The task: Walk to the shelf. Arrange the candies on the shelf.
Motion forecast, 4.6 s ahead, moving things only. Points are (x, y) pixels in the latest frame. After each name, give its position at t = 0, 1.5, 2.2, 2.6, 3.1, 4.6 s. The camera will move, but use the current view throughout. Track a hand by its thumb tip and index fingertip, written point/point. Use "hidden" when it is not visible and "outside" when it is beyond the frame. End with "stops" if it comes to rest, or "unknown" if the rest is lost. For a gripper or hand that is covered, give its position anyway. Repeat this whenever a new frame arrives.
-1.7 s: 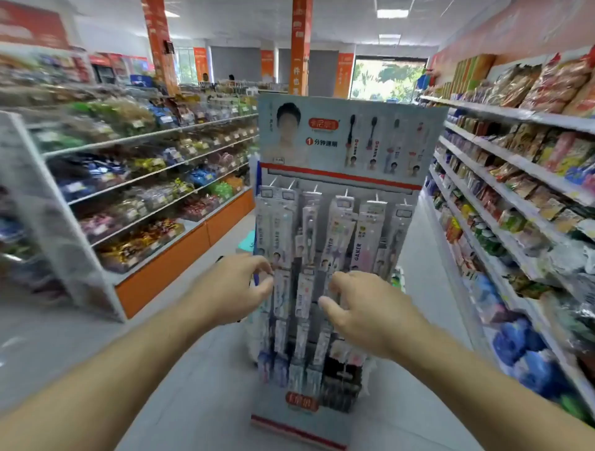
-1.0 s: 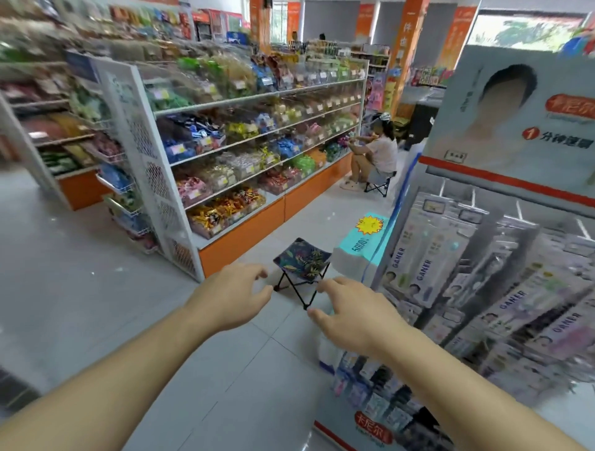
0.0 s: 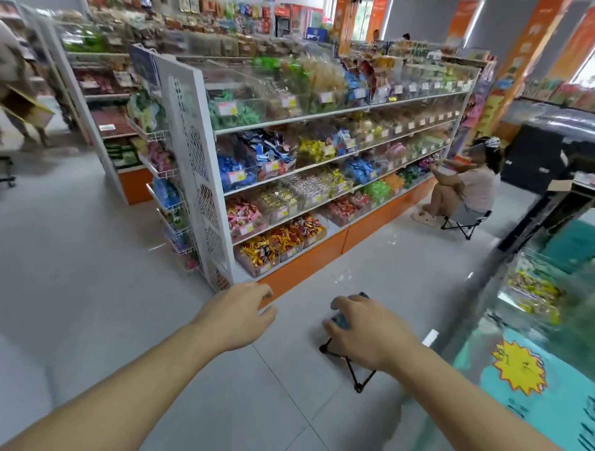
left hand: (277, 304)/(273, 292) (281, 182)/(280, 187) (285, 191)/(284, 195) (289, 224)/(288, 226) (289, 238)/(285, 237) (301, 232)/(300, 229)
right hand: (325, 314)/(332, 303) (303, 177)/(307, 181) (298, 188)/(299, 192) (302, 224)/(297, 225) (294, 240)/(289, 235) (306, 229)/(304, 226)

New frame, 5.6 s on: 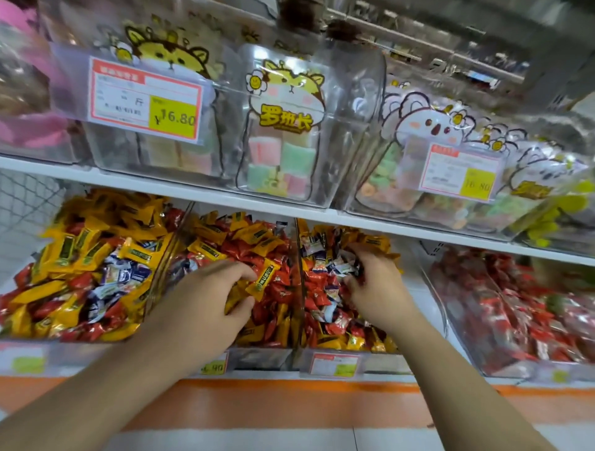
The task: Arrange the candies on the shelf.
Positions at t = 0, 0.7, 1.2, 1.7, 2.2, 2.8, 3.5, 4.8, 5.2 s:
blue and white wrapped candy: (348, 265) (365, 267) (259, 281) hidden hidden hidden hidden hidden hidden
blue and white wrapped candy: hidden hidden hidden (335, 274) (340, 276) (295, 265) hidden hidden hidden
left hand: (258, 294)/(263, 271) (266, 309)/(280, 299) (250, 294)/(244, 284) (247, 299)/(258, 279) (253, 308)/(264, 292) (263, 303)/(265, 274) (238, 302)/(254, 272) (244, 302)/(246, 261) (253, 297)/(261, 268)
right hand: (349, 279)/(344, 248) (354, 265)/(352, 262) (260, 286)/(261, 266) (348, 280)/(339, 259) (347, 278)/(344, 266) (302, 273)/(297, 264) (321, 266)/(312, 244) (324, 257)/(314, 248) (314, 260)/(307, 237)

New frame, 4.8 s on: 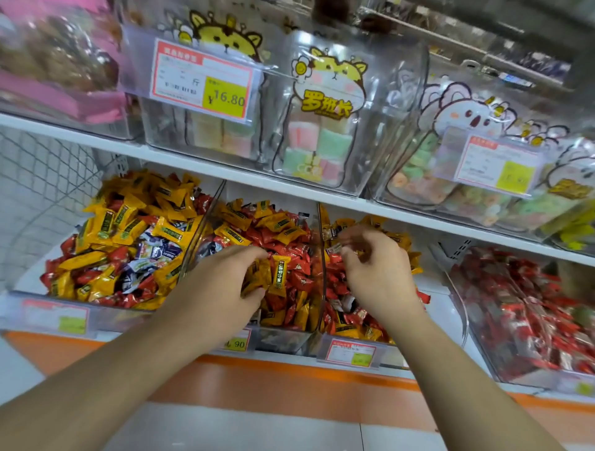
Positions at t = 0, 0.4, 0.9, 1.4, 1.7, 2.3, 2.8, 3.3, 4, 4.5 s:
blue and white wrapped candy: hidden (332, 243) (355, 244) hidden hidden hidden hidden hidden hidden hidden
blue and white wrapped candy: hidden hidden hidden hidden hidden (375, 265) (286, 265) hidden hidden hidden
blue and white wrapped candy: hidden hidden hidden hidden hidden hidden hidden hidden (335, 268) (273, 268)
left hand: (269, 283)/(273, 244) (278, 279)/(286, 253) (278, 282)/(289, 263) (275, 276)/(284, 243) (315, 299)/(327, 256) (328, 307)/(337, 262) (291, 274)/(295, 248) (323, 317)/(338, 267) (320, 298)/(321, 254) (270, 271)/(268, 244)
right hand: (347, 247)/(339, 238) (335, 251)/(329, 229) (350, 249)/(351, 231) (320, 258)/(317, 238) (395, 272)/(381, 257) (380, 261)/(378, 258) (330, 252)/(324, 247) (342, 302)/(349, 269) (336, 279)/(343, 261) (354, 266)/(349, 250)

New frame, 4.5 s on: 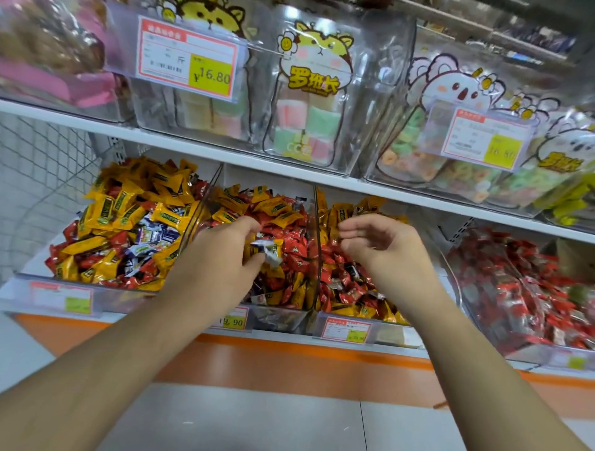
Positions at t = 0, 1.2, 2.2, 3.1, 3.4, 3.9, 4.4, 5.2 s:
left hand: (265, 252)/(263, 226) (317, 276)/(315, 251) (291, 271)/(297, 259) (293, 269)/(300, 231) (323, 290)/(333, 241) (323, 290)/(337, 244) (320, 272)/(320, 235) (324, 279)/(327, 229)
right hand: (347, 245)/(342, 230) (327, 256)/(324, 260) (362, 273)/(356, 274) (379, 255)/(375, 248) (383, 250)/(380, 232) (387, 254)/(386, 255) (335, 250)/(337, 249) (353, 225)/(348, 205)

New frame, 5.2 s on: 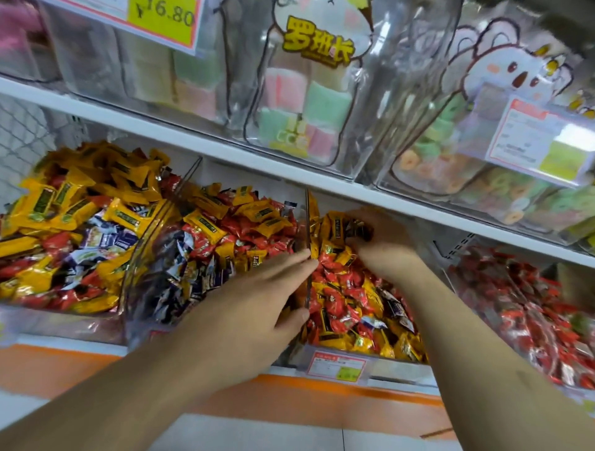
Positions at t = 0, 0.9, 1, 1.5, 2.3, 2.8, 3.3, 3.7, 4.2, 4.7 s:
blue and white wrapped candy: hidden hidden hidden (360, 253) (247, 258) hidden hidden hidden hidden hidden
blue and white wrapped candy: hidden hidden hidden hidden hidden (356, 238) (362, 244) (340, 256) (237, 268) hidden
left hand: (315, 306)/(321, 244) (313, 298)/(324, 247) (312, 295)/(324, 251) (305, 300)/(322, 260) (254, 261)/(259, 239) (321, 291)/(328, 235) (320, 302)/(327, 245) (307, 280)/(308, 228) (259, 268)/(264, 228) (322, 324)/(339, 268)
right hand: (349, 238)/(344, 214) (378, 244)/(376, 242) (382, 248)/(379, 244) (353, 252)/(348, 243) (325, 251)/(319, 236) (357, 243)/(354, 227) (359, 247)/(357, 235) (345, 259)/(351, 247) (337, 273)/(330, 255) (401, 316)/(387, 291)

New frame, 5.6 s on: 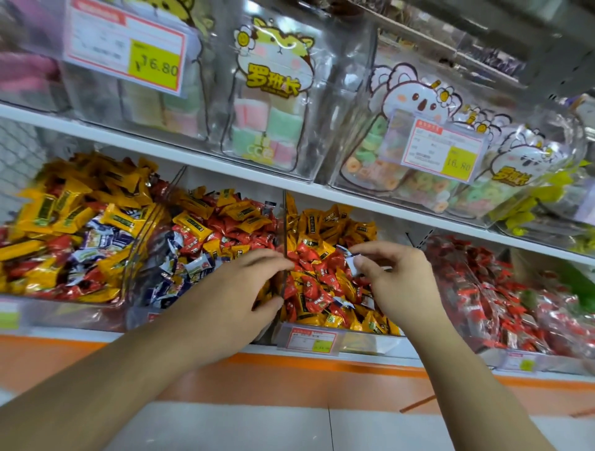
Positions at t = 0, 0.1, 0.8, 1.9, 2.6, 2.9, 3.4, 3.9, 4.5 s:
blue and white wrapped candy: (350, 261) (322, 262) (229, 282) hidden hidden hidden hidden hidden hidden
blue and white wrapped candy: hidden hidden hidden hidden (368, 303) (369, 302) (304, 271) (237, 275) hidden
left hand: (289, 293)/(301, 250) (293, 287)/(294, 232) (243, 278)/(254, 242) (279, 275)/(273, 261) (286, 303)/(301, 256) (284, 302)/(301, 258) (291, 289)/(290, 254) (253, 273)/(267, 232) (290, 310)/(306, 262)
right hand: (360, 255)/(351, 251) (329, 254)/(320, 248) (340, 264)/(323, 253) (272, 287)/(269, 272) (373, 303)/(366, 296) (374, 303)/(368, 303) (318, 266)/(315, 268) (355, 268)/(340, 253) (343, 294)/(336, 286)

